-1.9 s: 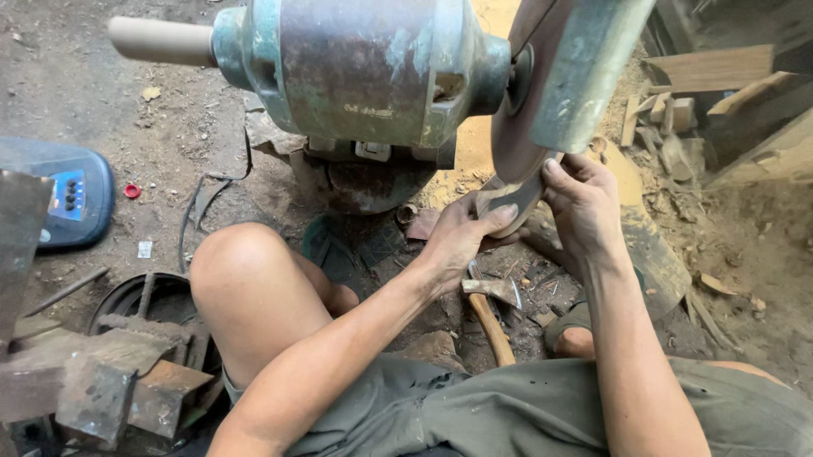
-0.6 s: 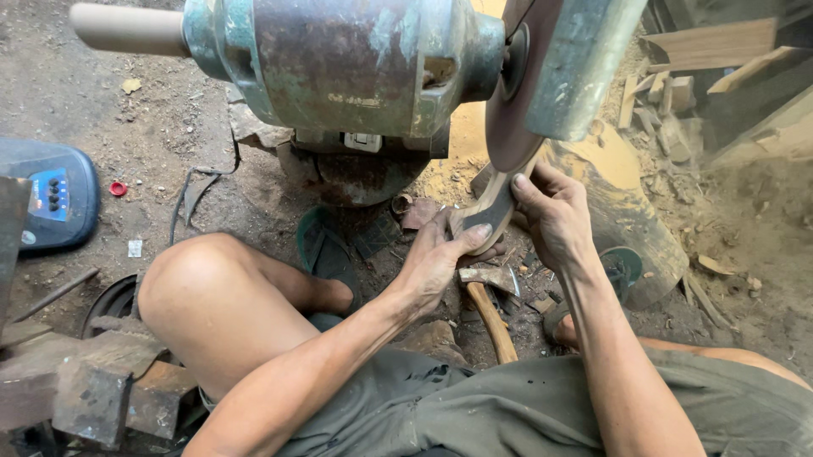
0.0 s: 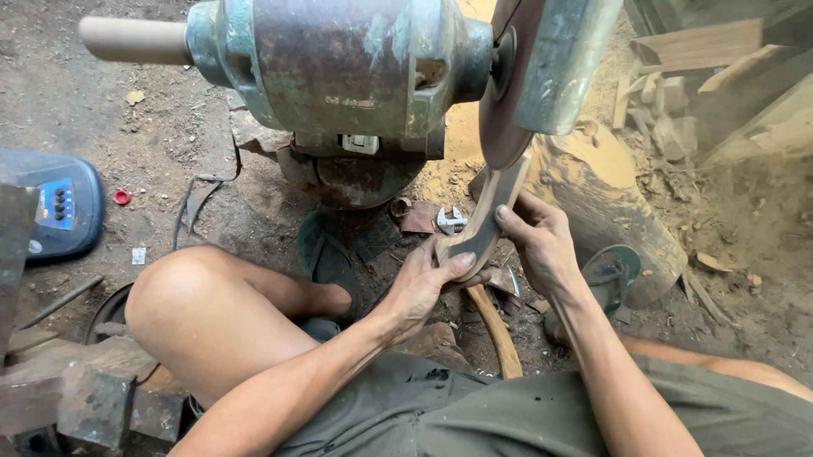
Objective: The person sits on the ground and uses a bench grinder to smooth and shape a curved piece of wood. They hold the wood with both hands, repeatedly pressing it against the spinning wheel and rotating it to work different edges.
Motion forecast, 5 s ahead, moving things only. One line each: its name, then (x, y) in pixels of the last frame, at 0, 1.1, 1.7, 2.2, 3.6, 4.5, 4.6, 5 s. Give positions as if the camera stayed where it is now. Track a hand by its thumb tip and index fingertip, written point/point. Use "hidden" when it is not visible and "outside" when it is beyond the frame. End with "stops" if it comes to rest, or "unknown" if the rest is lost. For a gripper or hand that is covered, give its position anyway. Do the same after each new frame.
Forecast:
curved wooden handle: (498, 207) (498, 249) (478, 205) (464, 204) (448, 223) (440, 216) (441, 214) (467, 201)
left hand: (469, 254)/(471, 243) (496, 286)/(504, 254) (459, 238)/(447, 193) (435, 233)/(431, 191) (407, 242)/(416, 214) (398, 234)/(411, 203) (396, 231)/(409, 203) (428, 225)/(434, 190)
right hand: (500, 212)/(492, 191) (588, 195)/(591, 176) (540, 166)/(538, 143) (526, 166)/(523, 143) (515, 199)/(515, 177) (503, 194)/(504, 169) (504, 198)/(505, 175) (529, 171)/(528, 141)

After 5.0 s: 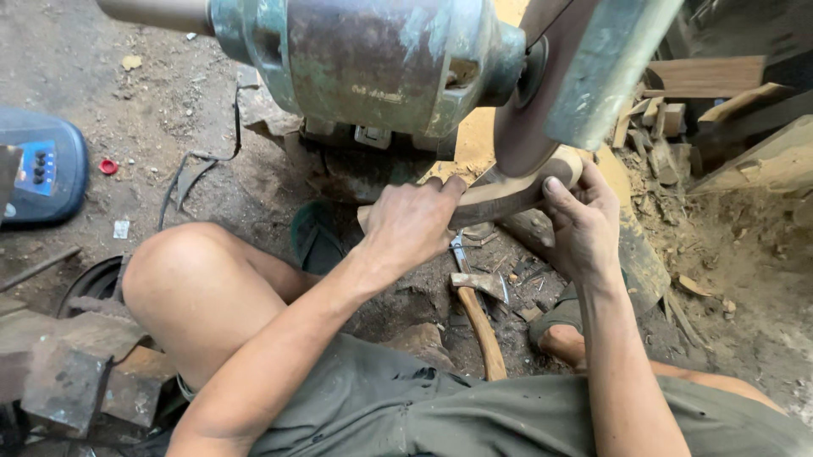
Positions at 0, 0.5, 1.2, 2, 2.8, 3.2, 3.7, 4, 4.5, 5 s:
curved wooden handle: (483, 203) (472, 208) (473, 227) (558, 193) (534, 179) (533, 183) (529, 189) (523, 191) (527, 187) (523, 194)
left hand: (441, 223)/(450, 189) (430, 228)/(439, 188) (445, 261)/(446, 211) (527, 264)/(519, 237) (511, 204)/(504, 182) (514, 207)/(503, 181) (510, 215)/(498, 190) (505, 228)/(491, 202) (507, 212)/(493, 190) (503, 233)/(492, 210)
right hand: (550, 180)/(551, 150) (537, 183)/(540, 154) (551, 215)/(556, 185) (570, 194)/(559, 182) (558, 149)/(553, 130) (552, 147)/(547, 131) (547, 155)/(539, 142) (542, 176)/(535, 153) (545, 149)/(547, 137) (535, 165)/(526, 154)

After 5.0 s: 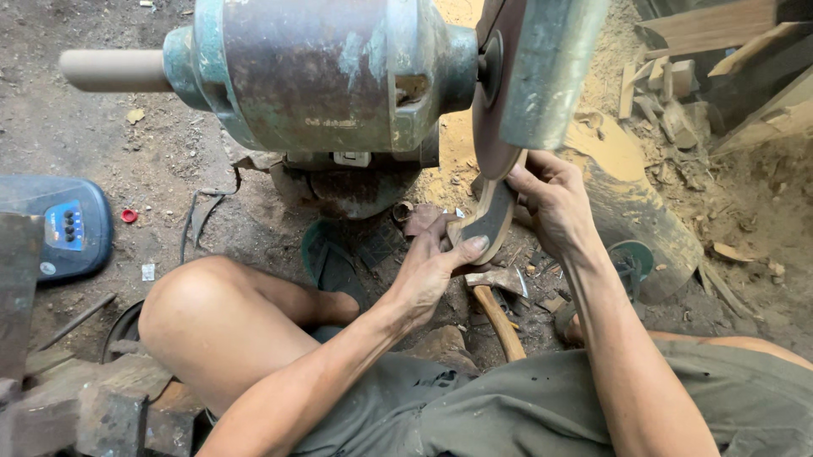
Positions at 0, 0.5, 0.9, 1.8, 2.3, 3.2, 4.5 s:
curved wooden handle: (502, 197) (512, 202) (531, 190) (483, 283) (473, 207) (444, 212) (475, 215)
left hand: (484, 242)/(475, 217) (478, 278)/(475, 253) (473, 261)/(456, 224) (496, 250)/(501, 250) (451, 237)/(441, 194) (401, 231)/(412, 208) (414, 254)/(413, 229)
right hand: (508, 166)/(499, 155) (516, 207)/(509, 178) (536, 199)/(536, 167) (517, 222)/(516, 195) (528, 171)/(536, 135) (506, 184)/(507, 165) (558, 168)/(556, 150)

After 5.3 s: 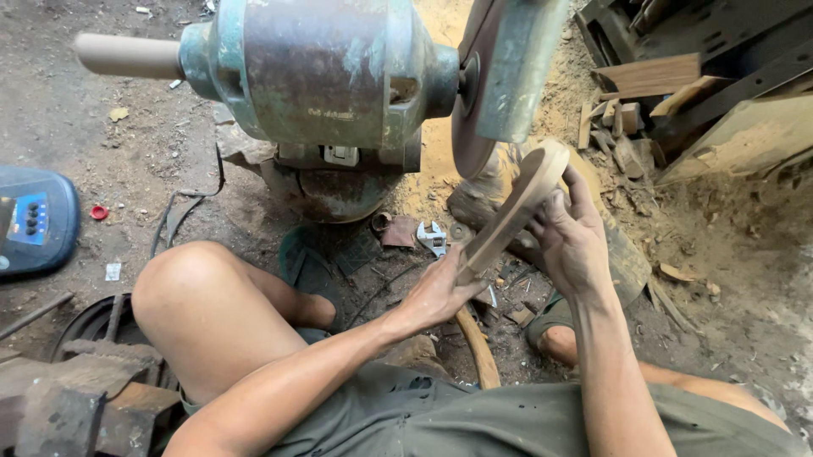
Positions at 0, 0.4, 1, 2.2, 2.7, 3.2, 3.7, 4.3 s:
curved wooden handle: (506, 222) (489, 229) (478, 210) (487, 172) (485, 181) (485, 204) (494, 181) (492, 162)
left hand: (485, 287)/(473, 241) (485, 310)/(478, 304) (498, 274)/(499, 294) (506, 207)/(504, 222) (501, 235)/(500, 255) (502, 277)/(502, 297) (514, 239)/(511, 249) (507, 190)/(505, 199)
right hand: (555, 192)/(555, 157) (506, 221)/(530, 156) (491, 161)/(492, 136) (508, 113)/(505, 89) (497, 136)/(506, 97) (496, 173)/(513, 128) (512, 145)/(498, 136) (503, 127)/(496, 118)

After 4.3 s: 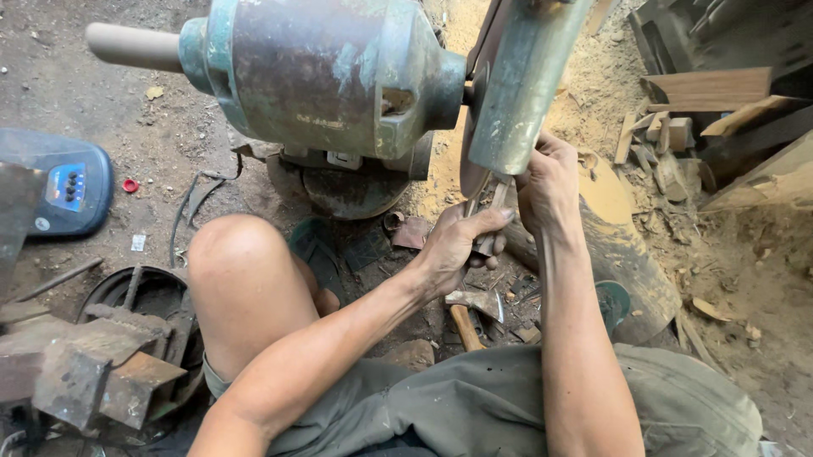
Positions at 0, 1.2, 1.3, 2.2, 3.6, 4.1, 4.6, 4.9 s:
curved wooden handle: (495, 180) (489, 210) (493, 214) (494, 243) (534, 236) (547, 214) stops
left hand: (506, 214)/(505, 222) (503, 276)/(499, 292) (508, 289)/(499, 308) (523, 316)/(533, 325) (606, 292)/(599, 291) (626, 259)/(627, 265) (631, 247)/(650, 247) (626, 251)/(634, 254)
right hand: (512, 143)/(505, 132) (497, 193)/(483, 179) (519, 194)/(503, 181) (499, 210)/(485, 195) (527, 177)/(514, 175) (522, 164)/(508, 157) stops

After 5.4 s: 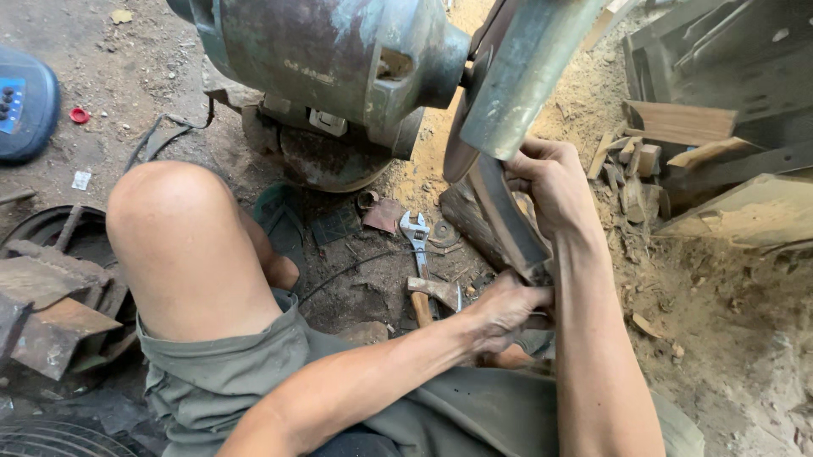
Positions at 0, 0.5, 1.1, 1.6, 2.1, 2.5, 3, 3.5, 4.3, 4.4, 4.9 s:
curved wooden handle: (511, 226) (508, 220) (534, 204) (515, 223) (497, 231) (516, 215) (534, 202) (523, 219) (486, 231) (484, 232) (468, 215)
left hand: (569, 295)/(575, 287) (575, 283)/(579, 279) (633, 244)/(645, 242) (582, 278)/(591, 274) (535, 310)/(540, 306) (586, 268)/(588, 272) (630, 252)/(638, 254) (596, 274)/(607, 275) (519, 315)/(523, 306) (516, 314)/(518, 309) (479, 307)/(471, 308)
right hand: (502, 152)/(491, 147) (498, 155)/(489, 152) (511, 166)/(501, 163) (495, 165)/(489, 165) (503, 159)/(493, 153) (502, 156)/(489, 152) (504, 159)/(493, 156) (500, 164)/(497, 169) (501, 151)/(491, 150) (503, 150)/(493, 149) (552, 137)/(523, 168)

